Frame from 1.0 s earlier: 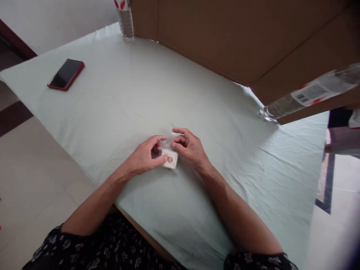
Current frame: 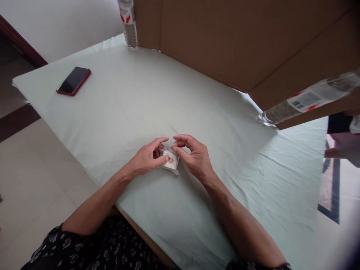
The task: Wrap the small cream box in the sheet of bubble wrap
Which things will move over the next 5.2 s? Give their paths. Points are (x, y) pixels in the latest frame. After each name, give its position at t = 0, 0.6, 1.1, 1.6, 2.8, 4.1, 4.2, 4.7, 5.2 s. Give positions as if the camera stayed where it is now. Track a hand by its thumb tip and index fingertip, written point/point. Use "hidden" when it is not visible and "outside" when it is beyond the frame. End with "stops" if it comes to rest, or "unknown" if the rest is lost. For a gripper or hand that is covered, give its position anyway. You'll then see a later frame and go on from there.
left hand: (169, 158)/(169, 140) (167, 155)/(168, 142) (164, 156)/(168, 145) (163, 157)/(168, 145) (163, 164)/(172, 159) (164, 159)/(171, 154) (164, 159)/(171, 154) (164, 160)/(173, 146) (162, 158)/(170, 143)
right hand: (175, 147)/(172, 139) (175, 167)/(165, 159) (174, 168)/(163, 163) (178, 164)/(181, 150) (170, 167)/(175, 145) stops

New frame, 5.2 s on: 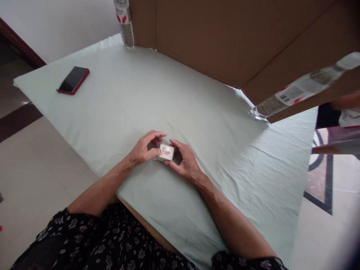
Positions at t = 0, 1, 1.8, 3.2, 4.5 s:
sheet of bubble wrap: (165, 152) (167, 152) (167, 152) (165, 150) (172, 147)
left hand: (159, 150)/(167, 137) (156, 139)/(159, 131) (133, 163)/(132, 148) (162, 158)/(167, 133) (169, 161)/(168, 132)
right hand: (165, 160)/(168, 139) (169, 164)/(172, 140) (213, 177)/(209, 171) (170, 153)/(170, 156) (185, 119)/(183, 123)

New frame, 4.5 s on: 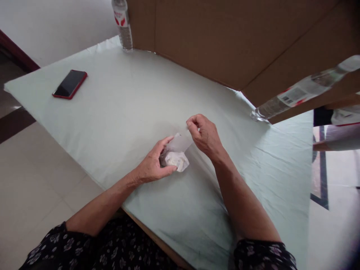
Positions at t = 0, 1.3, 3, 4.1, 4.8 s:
small cream box with red logo: (174, 160) (169, 158) (233, 166) stops
sheet of bubble wrap: (178, 152) (176, 144) (172, 151) (172, 154) (172, 150)
left hand: (176, 169)/(173, 137) (164, 148)/(158, 132) unknown
right hand: (190, 123)/(189, 127) (190, 139)/(191, 144) (184, 185)/(180, 183) (199, 166)/(199, 151) (173, 178)/(178, 153)

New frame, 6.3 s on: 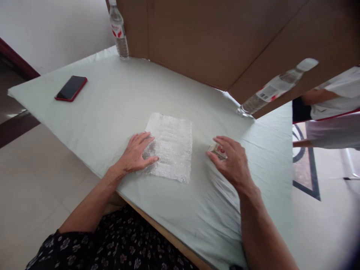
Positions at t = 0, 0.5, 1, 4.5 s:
small cream box with red logo: (218, 151) (197, 144) (166, 144) (166, 144)
left hand: (157, 158)/(155, 139) (155, 158)/(156, 137) (155, 158)/(156, 137) (110, 179)/(109, 179)
right hand: (208, 152)/(211, 140) (193, 150)/(197, 133) (169, 151)/(169, 136) (174, 145)/(172, 135)

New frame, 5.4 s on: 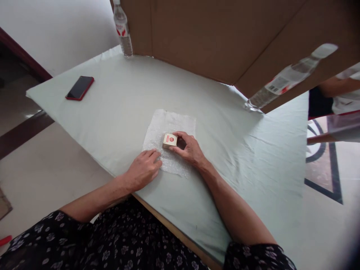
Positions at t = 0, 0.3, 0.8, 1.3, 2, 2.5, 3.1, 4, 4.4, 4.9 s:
sheet of bubble wrap: (170, 142) (172, 137) (173, 130) (174, 132) (173, 133) (173, 134) (172, 135) (173, 131) (173, 130) (176, 129)
left hand: (154, 166)/(159, 165) (158, 151)/(160, 154) (166, 140)/(163, 135) (166, 137)/(165, 139) (165, 138)/(165, 141) (166, 139)/(165, 142) (151, 140)/(153, 131) (157, 142)/(153, 141) (158, 143)/(156, 142) (163, 139)/(159, 137)
right hand: (168, 146)/(170, 136) (176, 141)/(174, 131) (177, 138)/(180, 142) (176, 140)/(180, 143) (177, 140)/(180, 144) (182, 136)/(182, 136) (168, 148)/(165, 146) (170, 146)/(166, 147) (170, 146)/(165, 147) (170, 150)/(167, 150)

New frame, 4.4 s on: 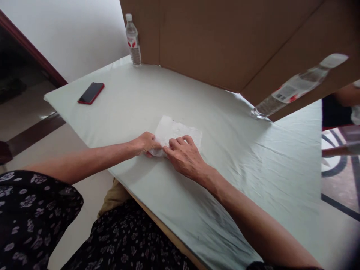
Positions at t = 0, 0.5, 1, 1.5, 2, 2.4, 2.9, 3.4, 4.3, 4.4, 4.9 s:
sheet of bubble wrap: (177, 135) (180, 135) (185, 134) (186, 146) (184, 142) (183, 141) (178, 138) (176, 136) (177, 140) (177, 139) (179, 143)
left hand: (161, 148)/(159, 146) (166, 144)/(163, 142) (167, 147)/(173, 150) (173, 150)/(174, 152) (173, 151)/(173, 152) (174, 152)/(174, 153) (172, 153)/(178, 140) (171, 151)/(172, 151) (174, 152)/(181, 151) (174, 152)/(180, 150) (172, 151)/(175, 149)
right hand: (173, 151)/(168, 152) (173, 155)/(170, 155) (176, 160)/(167, 153) (195, 161)/(200, 152) (184, 152)/(196, 134) (183, 147)/(196, 134) (178, 151)/(189, 133) (178, 160)/(174, 134) (178, 133)/(183, 134) (178, 131)/(184, 134) (178, 132)/(179, 133)

